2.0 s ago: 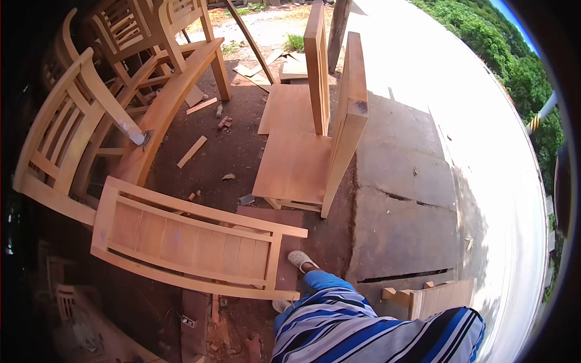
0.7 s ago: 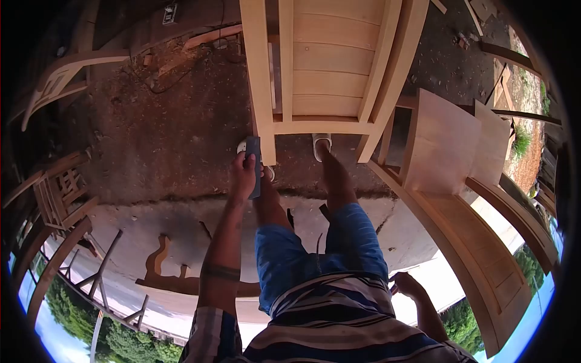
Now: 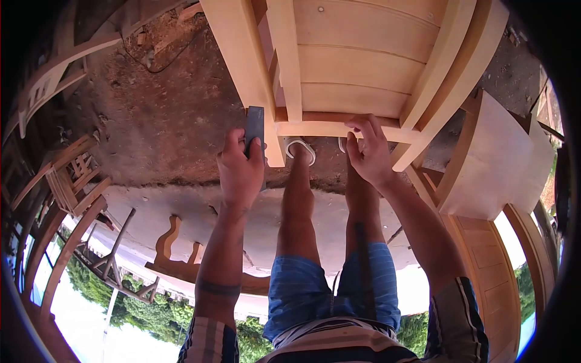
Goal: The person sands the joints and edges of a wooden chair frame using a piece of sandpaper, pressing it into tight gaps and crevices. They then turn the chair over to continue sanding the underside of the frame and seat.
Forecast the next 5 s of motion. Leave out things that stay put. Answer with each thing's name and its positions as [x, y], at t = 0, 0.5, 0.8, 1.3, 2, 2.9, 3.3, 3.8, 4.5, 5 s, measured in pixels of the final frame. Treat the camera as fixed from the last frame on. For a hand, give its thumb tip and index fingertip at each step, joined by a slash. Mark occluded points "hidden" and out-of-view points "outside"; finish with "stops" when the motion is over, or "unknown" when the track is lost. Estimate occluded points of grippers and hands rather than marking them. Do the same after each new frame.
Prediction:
dark gray folded sandpaper strip: [255, 132] [272, 120] [283, 121] [281, 120] [281, 114] [288, 168] [285, 177] [280, 175] [291, 158] [283, 168]
left hand: [256, 141]/[249, 135] [272, 133]/[266, 125] [290, 135]/[279, 118] [290, 142]/[277, 120] [282, 135]/[276, 113] [277, 183]/[277, 166] [277, 195]/[277, 168] [272, 183]/[290, 164] [295, 190]/[295, 159] [291, 176]/[285, 149]
right hand: [352, 137]/[348, 123] [313, 171]/[313, 153] [320, 162]/[319, 146] [309, 149]/[302, 132] [314, 118]/[305, 98] [289, 157]/[288, 158] [292, 160]/[293, 170] [298, 151]/[290, 148] [300, 157]/[286, 146] [290, 157]/[283, 153]

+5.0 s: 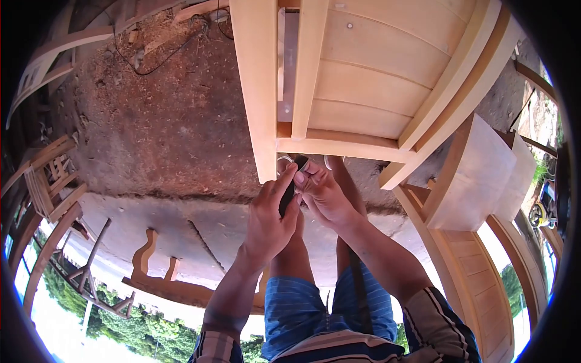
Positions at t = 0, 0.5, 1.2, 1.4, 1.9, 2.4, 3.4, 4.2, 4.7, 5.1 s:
dark gray folded sandpaper strip: [290, 187] [280, 157] [277, 150] [278, 147] [285, 129] [283, 125] [283, 125] [283, 125] [282, 125] [283, 131]
left hand: [297, 196]/[293, 167] [283, 166]/[279, 144] [290, 152]/[282, 136] [291, 149]/[285, 142] [289, 139]/[285, 134] [292, 143]/[278, 129] [290, 139]/[283, 130] [291, 144]/[280, 130] [290, 144]/[279, 131] [294, 142]/[281, 130]
right hand: [298, 176]/[290, 172] [285, 147]/[280, 146] [282, 132]/[272, 137] [286, 132]/[276, 136] [336, 157]/[337, 146] [372, 1]/outside outside stops

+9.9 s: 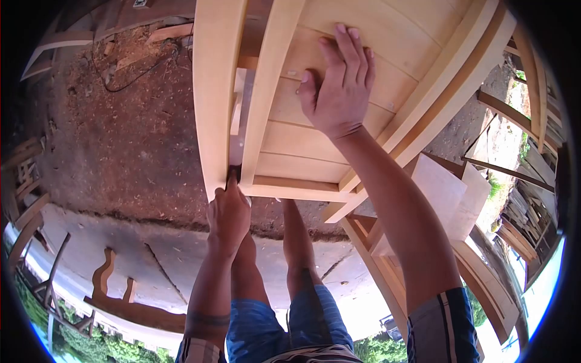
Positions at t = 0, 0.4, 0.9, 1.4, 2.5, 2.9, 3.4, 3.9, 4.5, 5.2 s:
dark gray folded sandpaper strip: [232, 175] [232, 180] [233, 181] [232, 180] [230, 186] [231, 177] [231, 213] [236, 207] [233, 197] [222, 196]
left hand: [239, 190]/[231, 173] [239, 193]/[229, 175] [244, 195]/[229, 177] [242, 189]/[229, 173] [238, 197]/[228, 180] [237, 191]/[232, 179] [229, 232]/[228, 213] [235, 227]/[233, 203] [234, 218]/[231, 195] [220, 214]/[220, 196]
right hand: [309, 71]/[324, 40] [308, 68]/[331, 37] [312, 68]/[331, 39] [312, 67]/[331, 37] [302, 68]/[322, 38] [297, 69]/[315, 39] [305, 68]/[329, 39] [312, 69]/[327, 41] [316, 66]/[334, 39] [292, 70]/[313, 39]

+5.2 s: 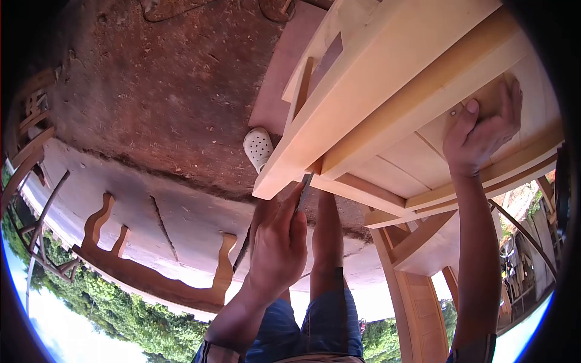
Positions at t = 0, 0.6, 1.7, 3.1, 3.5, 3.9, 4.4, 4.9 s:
dark gray folded sandpaper strip: [303, 191] [310, 192] [322, 174] [325, 162] [324, 157] [322, 162] [317, 169] [317, 171]
left hand: [298, 216]/[299, 189] [310, 220]/[305, 186] [320, 188]/[329, 200] [321, 168]/[326, 180] [319, 173]/[322, 175] [318, 171]/[322, 177] [317, 175]/[318, 179] [318, 172]/[319, 172]

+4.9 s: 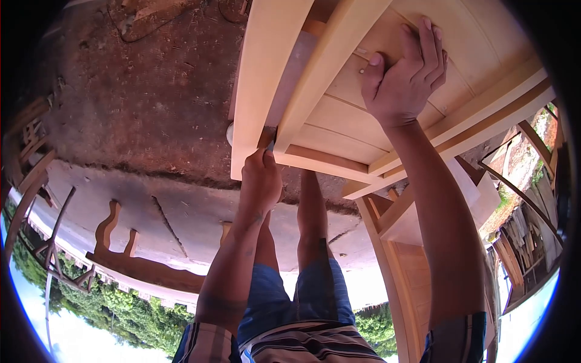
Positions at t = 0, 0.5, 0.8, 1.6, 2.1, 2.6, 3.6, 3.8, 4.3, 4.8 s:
dark gray folded sandpaper strip: [270, 148] [269, 148] [272, 136] [267, 139] [271, 142] [266, 176] [252, 206] [252, 206] [256, 213] [235, 213]
left hand: [269, 149]/[274, 149] [265, 153]/[272, 158] [267, 150]/[274, 161] [267, 147]/[278, 149] [271, 147]/[282, 153] [254, 186]/[262, 196] [251, 214]/[256, 203] [248, 212]/[254, 202] [253, 218]/[260, 210] [236, 222]/[233, 213]
right hand: [375, 53]/[404, 26] [375, 51]/[405, 24] [380, 51]/[410, 26] [386, 53]/[410, 26] [385, 54]/[411, 28] [375, 50]/[409, 26] [374, 52]/[401, 21] [345, 89]/[360, 63] [285, 164]/[286, 140] [255, 213]/[256, 194]

